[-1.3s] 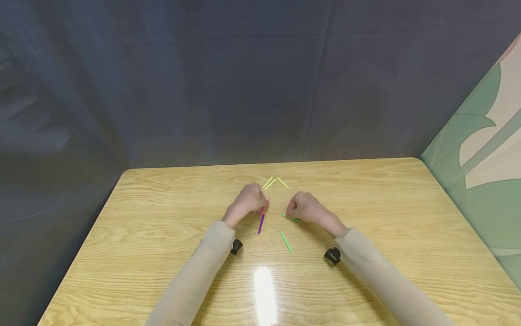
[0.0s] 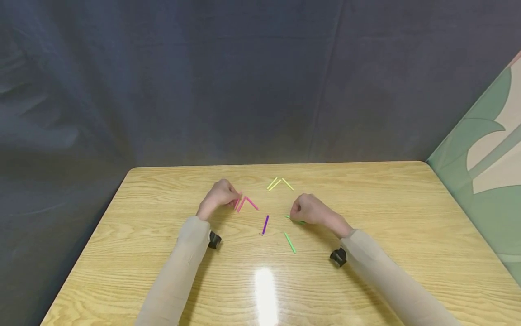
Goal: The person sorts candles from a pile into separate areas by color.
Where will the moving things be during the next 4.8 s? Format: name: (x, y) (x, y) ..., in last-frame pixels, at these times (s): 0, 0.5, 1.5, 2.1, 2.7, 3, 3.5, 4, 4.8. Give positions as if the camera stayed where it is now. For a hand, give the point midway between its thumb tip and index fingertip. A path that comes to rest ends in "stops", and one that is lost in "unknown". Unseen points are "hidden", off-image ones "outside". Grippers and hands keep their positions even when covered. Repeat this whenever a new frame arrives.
green candle: (296, 220) (295, 219) (295, 219) (295, 220) (295, 220) (298, 216) (304, 212) (307, 210) (313, 205)
left hand: (245, 200) (245, 200) (245, 200) (244, 199) (247, 198) (246, 197) (253, 200) (262, 206) (273, 219)
right hand: (299, 218) (298, 218) (299, 219) (298, 219) (299, 218) (305, 216) (310, 211) (316, 210) (324, 205)

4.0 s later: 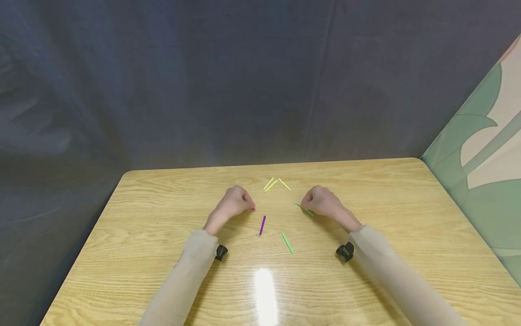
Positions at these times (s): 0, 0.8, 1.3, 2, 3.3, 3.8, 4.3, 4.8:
purple candle: (262, 225) (262, 225) (264, 227) (261, 224) (266, 224) (272, 224) (280, 222) (284, 222)
left hand: (259, 206) (271, 219) (270, 223) (270, 223) (276, 223) (283, 221) (290, 220) (295, 220)
right hand: (313, 209) (321, 204) (321, 204) (321, 204) (313, 201) (311, 202) (303, 213) (304, 216)

